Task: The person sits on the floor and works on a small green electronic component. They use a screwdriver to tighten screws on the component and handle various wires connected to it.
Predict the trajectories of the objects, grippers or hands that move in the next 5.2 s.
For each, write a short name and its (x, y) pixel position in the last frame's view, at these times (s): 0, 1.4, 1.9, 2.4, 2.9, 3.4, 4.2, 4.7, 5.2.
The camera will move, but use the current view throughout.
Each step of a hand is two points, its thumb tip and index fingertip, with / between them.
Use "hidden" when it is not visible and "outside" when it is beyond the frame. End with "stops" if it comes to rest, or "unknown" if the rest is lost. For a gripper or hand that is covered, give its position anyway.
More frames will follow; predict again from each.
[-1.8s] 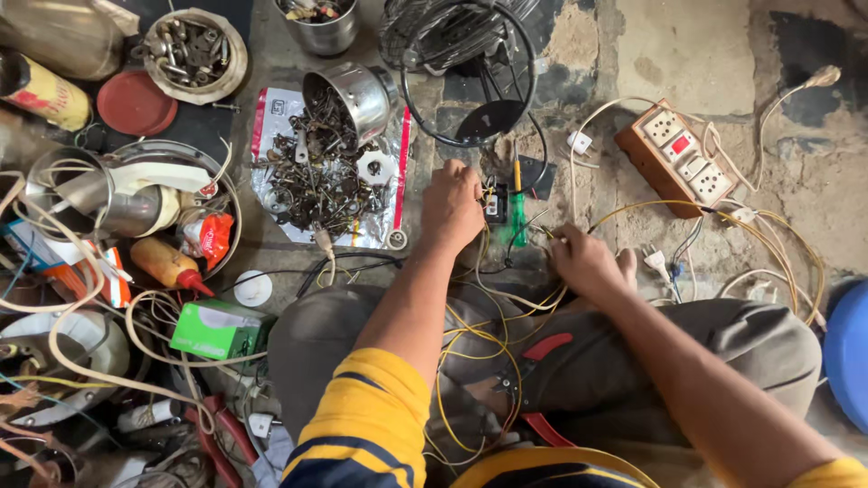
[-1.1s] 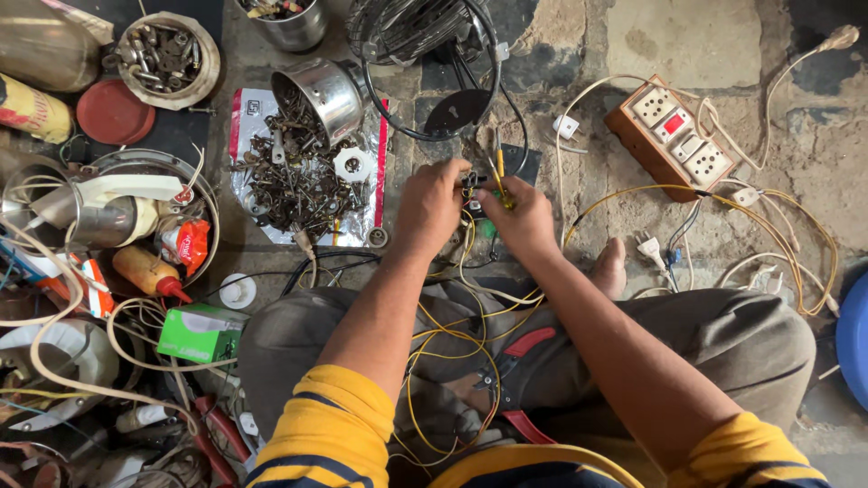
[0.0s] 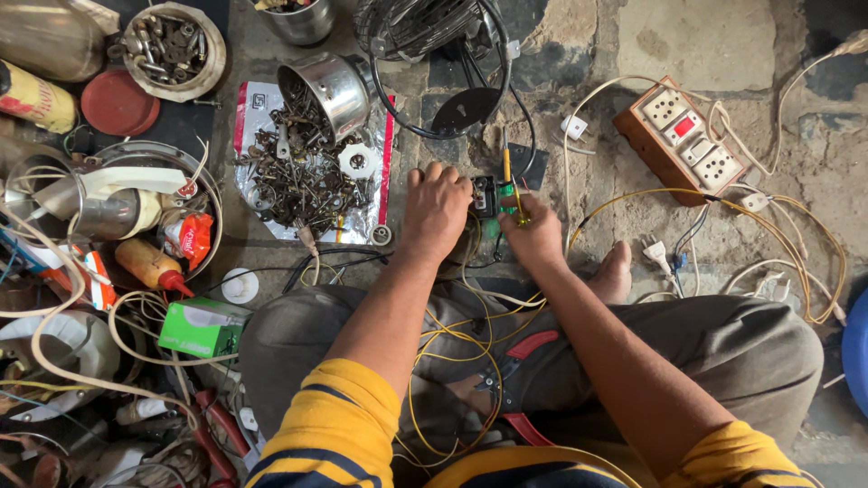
yellow screwdriver: (519, 207) (518, 220) (517, 219) (508, 215) (505, 213) (503, 214) (502, 214) (480, 194) (483, 195)
right hand: (500, 213)/(506, 201) (505, 223)/(505, 215) (504, 223)/(504, 215) (495, 218)/(500, 203) (492, 218)/(498, 203) (489, 220)/(496, 205) (489, 221)/(494, 211) (479, 204)/(482, 193) (483, 212)/(482, 193)

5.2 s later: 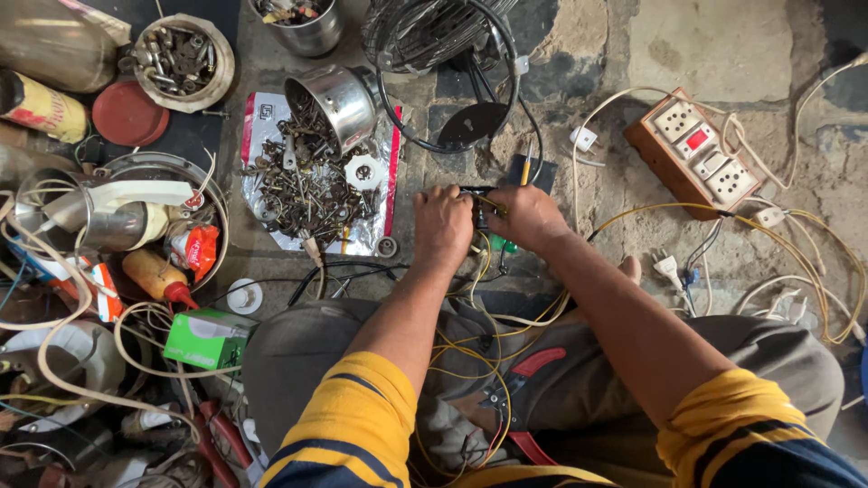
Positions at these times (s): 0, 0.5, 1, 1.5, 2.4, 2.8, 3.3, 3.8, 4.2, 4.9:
yellow screwdriver: (490, 203) (489, 202) (527, 207) (520, 207) hidden hidden (525, 211) (516, 214) (512, 215) (502, 211)
small black switch box: (477, 206) (482, 205) (492, 202) (498, 200) (498, 199) (498, 200) (500, 204) (491, 206) (487, 205) (480, 203)
left hand: (460, 208)/(463, 207) (465, 203)/(466, 203) (471, 206)/(476, 203) (477, 201)/(480, 200) (484, 202)/(484, 200) (485, 201)/(488, 197) (482, 203)/(481, 200) (472, 204)/(473, 209) (470, 204)/(469, 208) (464, 207)/(462, 203)
right hand: (490, 220)/(489, 201) (491, 218)/(490, 206) (531, 218)/(528, 198) (523, 216)/(521, 203) (519, 204)/(507, 197) (525, 206)/(523, 199) (510, 228)/(518, 204) (503, 230)/(509, 213) (504, 229)/(509, 218) (498, 225)/(506, 217)

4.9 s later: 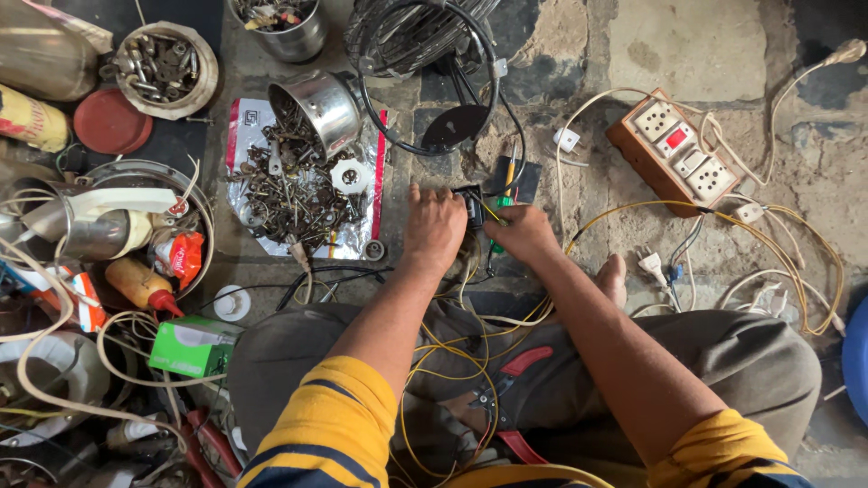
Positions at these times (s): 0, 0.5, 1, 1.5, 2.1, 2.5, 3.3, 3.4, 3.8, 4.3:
small black switch box: (469, 206) (468, 209) (469, 209) (468, 209) (461, 205) (458, 207) (449, 209) stops
left hand: (453, 210)/(451, 206) (449, 210)/(448, 207) (453, 212)/(455, 209) (454, 218)/(453, 214) (455, 224)/(453, 227) (450, 212)/(451, 219) (437, 216)/(437, 218) (437, 215)/(440, 216) (436, 213)/(441, 216) (439, 218)/(438, 223)
right hand: (487, 227)/(495, 219) (485, 230)/(495, 217) (485, 230)/(496, 218) (486, 230)/(496, 217) (484, 229)/(491, 221) (481, 228)/(490, 217) (470, 230)/(479, 218) stops

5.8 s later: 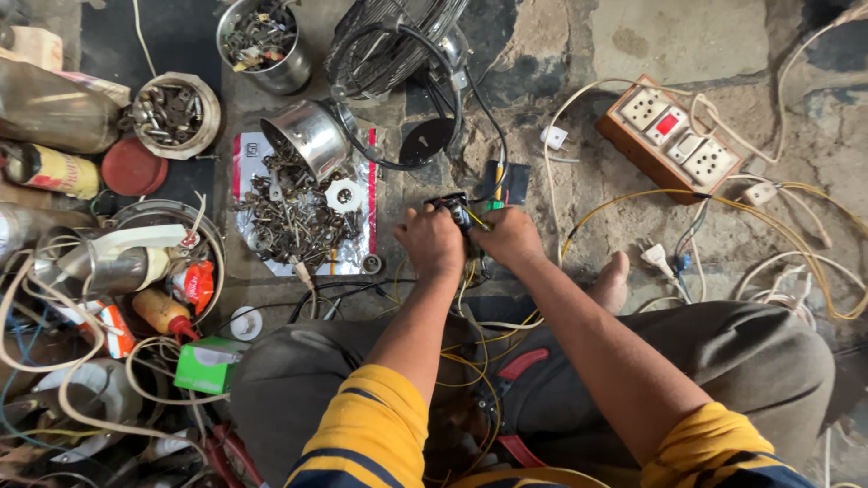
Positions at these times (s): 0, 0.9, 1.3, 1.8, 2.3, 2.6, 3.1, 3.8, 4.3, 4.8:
yellow screwdriver: (477, 220) (488, 204) (515, 198) (507, 197) (508, 197) (507, 198) (494, 195) hidden hidden hidden
small black switch box: (453, 213) (461, 210) (479, 202) (489, 197) (484, 200) (485, 200) (475, 202) (492, 197) stops
bunch of thin yellow and white wires: (462, 357) (462, 357) (462, 357) (471, 357) (471, 357) (470, 357) (428, 368) (466, 352) stops
left hand: (443, 218)/(446, 221) (450, 221)/(452, 218) (464, 214)/(472, 200) (467, 203)/(467, 196) (471, 206)/(469, 195) (471, 205)/(469, 194) (439, 215)/(441, 204) (486, 233)/(467, 171) (474, 220)/(468, 185) (482, 208)/(478, 183)
right hand: (472, 233)/(482, 224) (492, 216)/(491, 202) (508, 206)/(515, 187) (513, 204)/(510, 190) (513, 200)/(510, 188) (512, 201)/(507, 189) (492, 196)/(498, 176) (499, 194)/(498, 181) (509, 196)/(511, 191) (522, 196)/(530, 192)

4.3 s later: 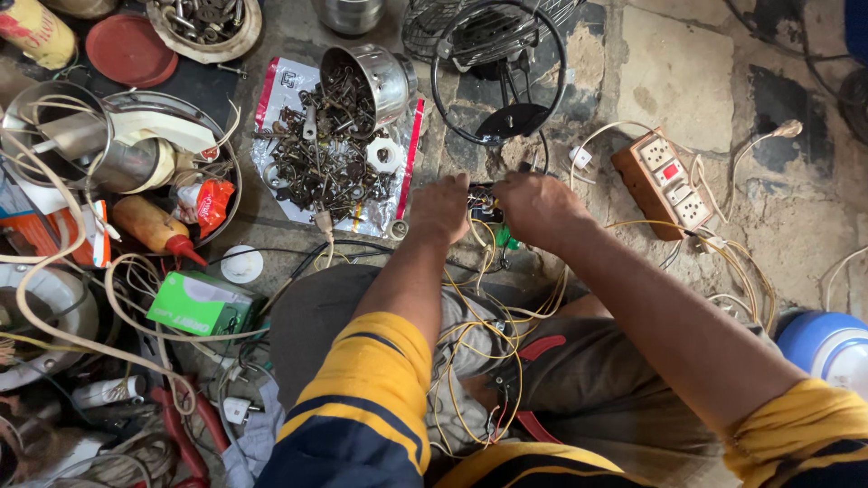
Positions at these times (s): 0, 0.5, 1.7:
left hand: (456, 220)/(456, 185) (466, 210)/(467, 186) (472, 211)/(473, 186)
right hand: (504, 203)/(505, 199) (514, 206)/(520, 205) (521, 226)/(528, 223)

